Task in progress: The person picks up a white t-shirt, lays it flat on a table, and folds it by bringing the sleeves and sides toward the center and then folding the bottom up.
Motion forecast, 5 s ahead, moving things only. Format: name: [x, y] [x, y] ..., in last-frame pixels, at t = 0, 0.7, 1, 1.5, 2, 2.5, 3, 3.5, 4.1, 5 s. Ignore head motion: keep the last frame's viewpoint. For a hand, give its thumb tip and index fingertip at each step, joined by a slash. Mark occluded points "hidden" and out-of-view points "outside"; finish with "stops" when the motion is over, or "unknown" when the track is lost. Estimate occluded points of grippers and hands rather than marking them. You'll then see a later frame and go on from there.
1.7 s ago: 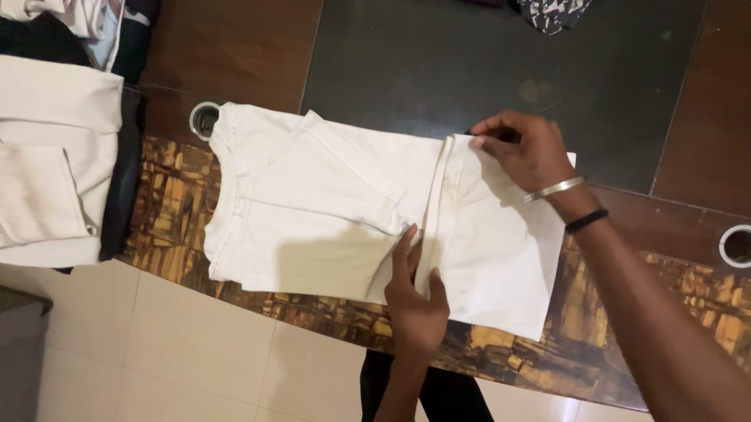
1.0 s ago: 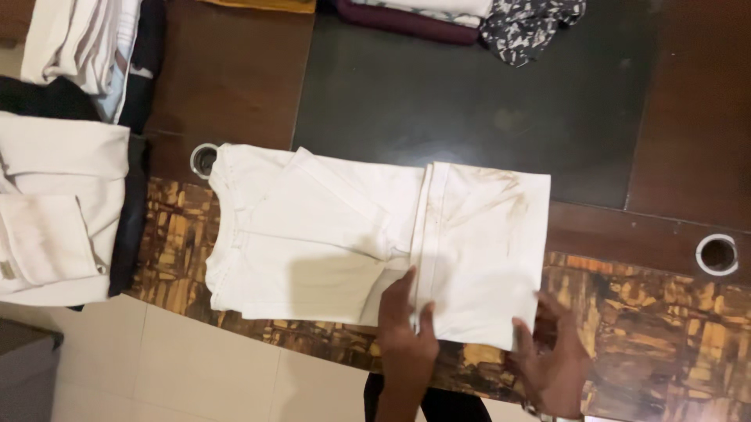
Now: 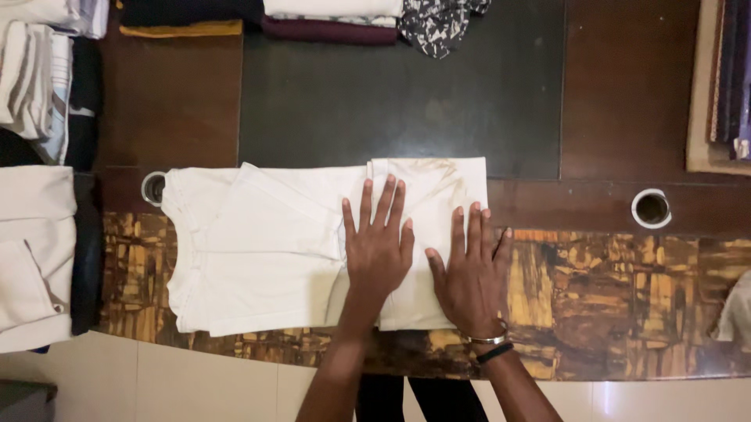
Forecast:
white t-shirt: [326, 246] [326, 246] [329, 250] [328, 252] [312, 253] [262, 256] [266, 245] stops
left hand: [409, 222]/[399, 184] [408, 268]/[426, 236] [485, 342]/[490, 307] [485, 340]/[482, 325] [470, 341]/[453, 321] [331, 353]/[327, 336] [267, 320]/[264, 311] [336, 249]/[286, 235] [318, 260]/[257, 260] [307, 267]/[249, 267]
right hand: [429, 251]/[462, 211] [486, 234]/[510, 205] [478, 193]/[504, 165] [469, 177]/[465, 146] [438, 173]/[429, 163] [306, 177]/[293, 162] [265, 174]/[259, 156] [294, 235]/[269, 205] [287, 202]/[268, 174] [292, 167]/[284, 134]

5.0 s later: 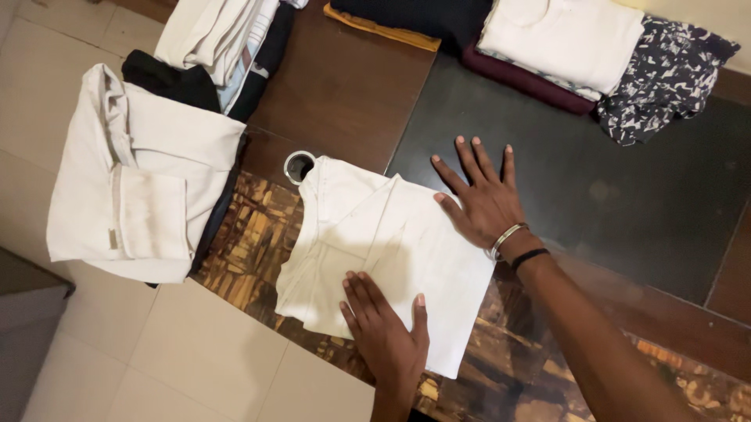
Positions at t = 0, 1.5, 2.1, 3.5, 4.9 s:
white t-shirt: [387, 260] [387, 260] [391, 258] [450, 256] [457, 229]
left hand: [417, 294]/[360, 273] [430, 291]/[376, 268] [396, 229]/[388, 194] [438, 261]/[444, 257] [438, 292]/[408, 268]
right hand: [438, 194]/[436, 158] [401, 246]/[382, 214] [474, 225]/[485, 190] [574, 295]/[567, 284] [547, 198]/[552, 179]

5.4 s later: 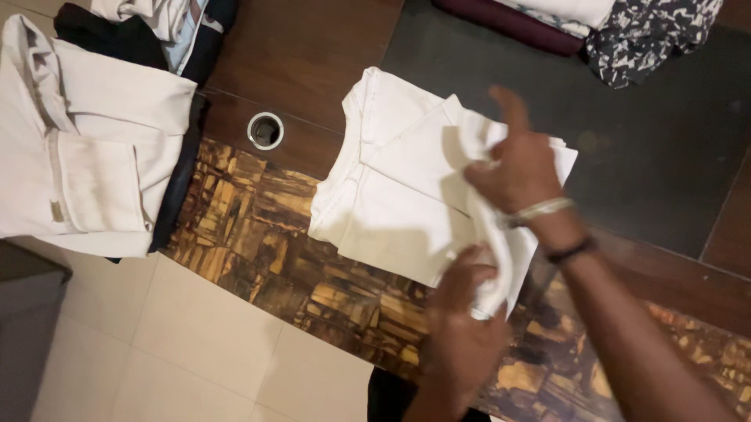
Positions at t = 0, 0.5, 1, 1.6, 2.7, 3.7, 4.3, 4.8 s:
white t-shirt: [434, 190] [496, 223] [498, 228] [496, 223] [482, 218] stops
left hand: [501, 296]/[488, 268] [609, 390]/[617, 374] [538, 316]/[495, 277] [558, 344]/[559, 332] [475, 299]/[452, 273] [557, 218]/[568, 180] [579, 221]/[571, 173] [619, 270]/[634, 244]
right hand: [470, 167]/[498, 87] [667, 267]/[708, 230] [566, 213]/[610, 184] [566, 208]/[619, 161] [523, 188]/[531, 158] [590, 223]/[630, 192] [534, 318]/[577, 285] [509, 339]/[569, 310]

